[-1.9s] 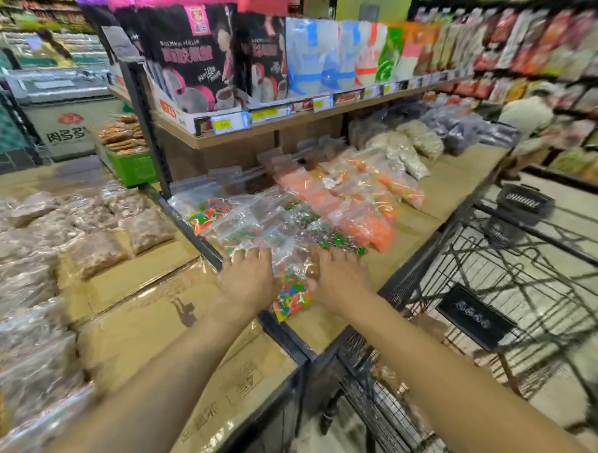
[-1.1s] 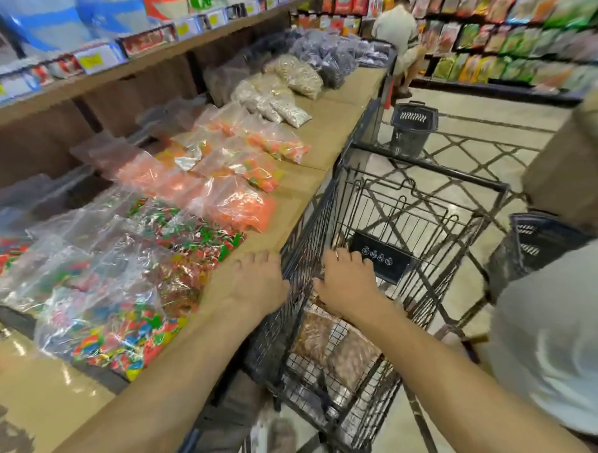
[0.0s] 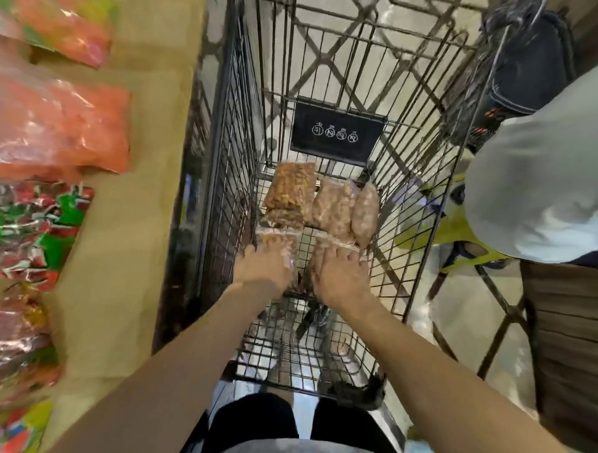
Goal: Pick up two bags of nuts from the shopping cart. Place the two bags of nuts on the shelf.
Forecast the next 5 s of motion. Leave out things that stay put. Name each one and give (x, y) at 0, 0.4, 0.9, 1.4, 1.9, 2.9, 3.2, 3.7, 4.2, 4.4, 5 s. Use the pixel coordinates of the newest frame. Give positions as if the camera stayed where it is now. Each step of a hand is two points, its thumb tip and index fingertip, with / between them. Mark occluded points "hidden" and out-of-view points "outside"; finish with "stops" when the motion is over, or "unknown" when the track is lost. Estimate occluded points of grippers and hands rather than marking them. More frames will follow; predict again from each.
clear bag of golden-brown nuts: (278, 252) (276, 257) (275, 263) (281, 262) (274, 271) (214, 349) outside outside hidden outside hidden
clear bag of pale round nuts: (331, 254) (331, 267) (329, 273) (324, 268) (326, 268) (371, 304) (314, 385) outside hidden hidden hidden
left hand: (286, 264)/(272, 243) (287, 262)/(270, 251) (282, 258)/(261, 260) (293, 258)/(274, 257) (285, 265)/(269, 268) (233, 448)/(192, 388) outside unknown
right hand: (315, 272)/(333, 245) (320, 268)/(344, 262) (316, 256)/(338, 273) (310, 261)/(326, 265) (311, 265)/(328, 259) (398, 407)/(389, 314) outside/(329, 417) unknown

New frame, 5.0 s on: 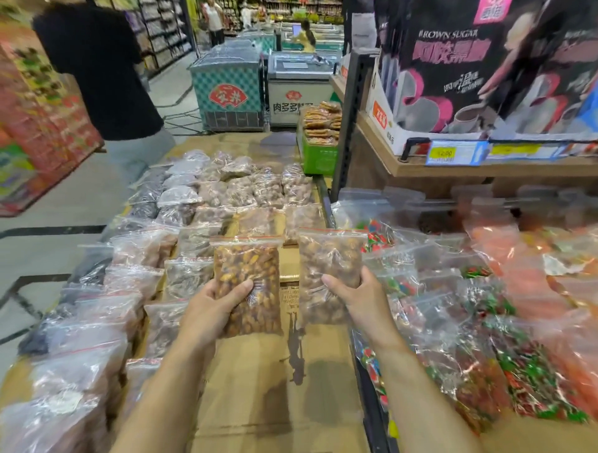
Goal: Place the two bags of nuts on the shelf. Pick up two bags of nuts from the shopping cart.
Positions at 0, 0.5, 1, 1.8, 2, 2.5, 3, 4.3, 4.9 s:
clear bag of golden-brown nuts: (248, 287) (246, 256) (252, 251) (254, 255) (255, 253) (253, 244) (253, 244) hidden hidden
clear bag of pale round nuts: (330, 277) (315, 251) (303, 247) (303, 248) (301, 247) (303, 244) (303, 244) (303, 244) hidden
left hand: (253, 282)/(247, 277) (250, 245)/(246, 246) (257, 234)/(249, 243) (254, 241)/(236, 244) (255, 239)/(241, 241) (277, 252)/(263, 237) (325, 278)/(310, 258) outside outside
right hand: (322, 279)/(334, 272) (303, 246)/(319, 244) (291, 238)/(307, 240) (298, 236)/(324, 229) (303, 235)/(322, 230) (318, 248)/(331, 236) (368, 291)/(386, 268) outside outside

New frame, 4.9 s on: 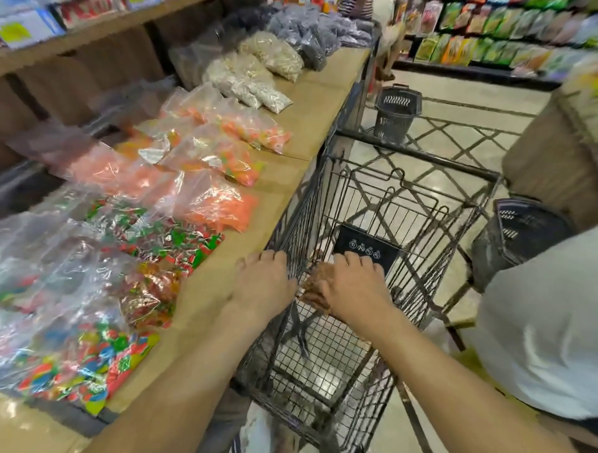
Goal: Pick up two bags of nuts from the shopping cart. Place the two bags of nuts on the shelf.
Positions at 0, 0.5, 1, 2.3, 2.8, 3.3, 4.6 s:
clear bag of golden-brown nuts: (318, 282) (318, 282) (318, 282) (330, 280) (326, 284) (318, 271) (197, 351)
clear bag of pale round nuts: (384, 307) (384, 307) (384, 307) (385, 314) (375, 304) (362, 292) (315, 307)
left hand: (294, 274)/(280, 252) (314, 262)/(305, 251) (326, 276)/(317, 272) (336, 280)/(328, 282) (331, 286)/(323, 282) (322, 278)/(313, 265) (217, 380)/(164, 335)
right hand: (319, 278)/(334, 257) (332, 275)/(349, 266) (355, 290)/(376, 282) (378, 316)/(392, 319) (370, 301)/(380, 304) (370, 295)/(369, 290) (328, 314)/(313, 288)

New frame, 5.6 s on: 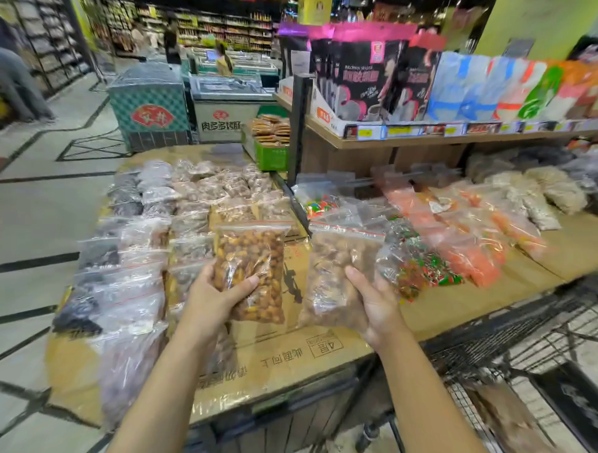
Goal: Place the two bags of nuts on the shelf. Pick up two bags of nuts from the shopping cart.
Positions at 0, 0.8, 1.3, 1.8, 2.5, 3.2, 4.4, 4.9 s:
clear bag of golden-brown nuts: (251, 273) (253, 237) (251, 239) (248, 244) (248, 251) stops
clear bag of pale round nuts: (340, 276) (312, 239) (300, 239) (289, 247) (288, 252) (287, 248) stops
left hand: (260, 281)/(242, 258) (265, 233)/(244, 226) (262, 235)/(241, 231) (258, 238)/(239, 238) (255, 250)/(240, 244) (255, 241)/(243, 239) (314, 270)/(305, 259) (391, 299)/(377, 283)
right hand: (342, 270)/(339, 259) (318, 224)/(315, 222) (302, 223)/(303, 222) (288, 230)/(290, 229) (285, 234)/(296, 230) (287, 225)/(301, 218) (352, 273)/(365, 258) (427, 317)/(449, 317)

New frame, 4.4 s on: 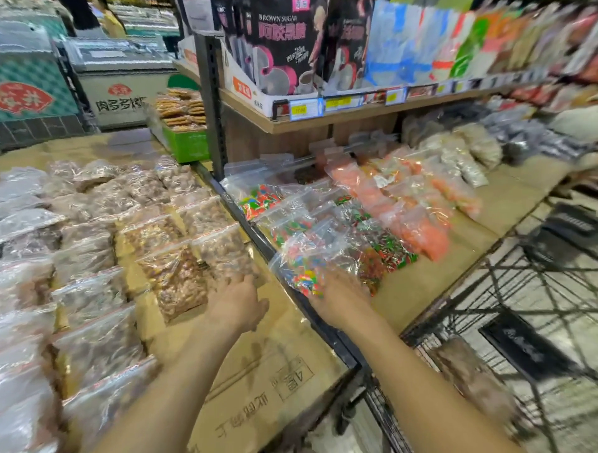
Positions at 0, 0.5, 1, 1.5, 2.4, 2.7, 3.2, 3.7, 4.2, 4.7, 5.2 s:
clear bag of golden-brown nuts: (458, 362) (458, 362) (458, 362) (458, 362) (458, 362) (458, 362) (458, 359) (457, 360) (452, 353) (452, 352) (472, 326)
clear bag of pale round nuts: (489, 394) (489, 394) (489, 394) (489, 394) (489, 394) (489, 394) (488, 400) (495, 403) (492, 401) (497, 399) (525, 373)
left hand: (265, 299)/(251, 283) (361, 315)/(341, 294) (459, 342)/(438, 314) (491, 349)/(472, 326) (491, 343)/(481, 338) (479, 350)/(468, 346) (466, 353)/(448, 347) (473, 361)/(455, 355) (461, 359)/(454, 350) (462, 355)/(456, 345) (484, 330)/(481, 317)
right hand: (311, 292)/(322, 266) (402, 326)/(422, 317) (494, 362)/(507, 351) (517, 371)/(533, 356) (516, 370)/(537, 369) (506, 376)/(524, 391) (511, 394)/(498, 425) (502, 388)/(493, 412) (489, 389)/(500, 411) (494, 384)/(507, 409) (521, 362)/(535, 375)

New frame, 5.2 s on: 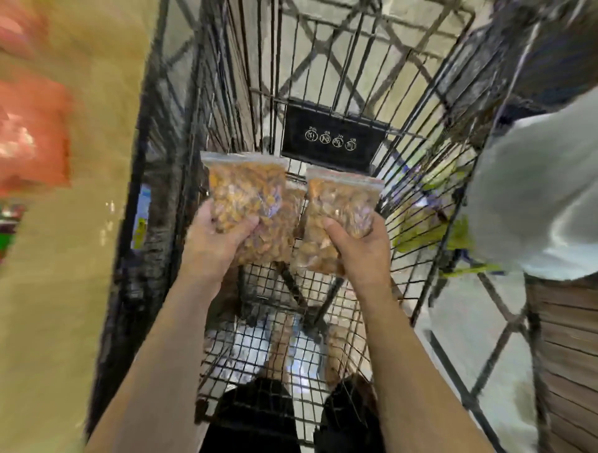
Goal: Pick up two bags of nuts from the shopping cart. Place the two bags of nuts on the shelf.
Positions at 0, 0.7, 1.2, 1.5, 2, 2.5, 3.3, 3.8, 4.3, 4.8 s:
clear bag of golden-brown nuts: (248, 207) outside hidden hidden hidden hidden outside outside outside outside
clear bag of pale round nuts: (337, 220) outside hidden hidden hidden hidden outside outside outside outside
left hand: (257, 218)/(240, 199) outside unknown
right hand: (324, 222)/(347, 214) outside/(403, 347) unknown

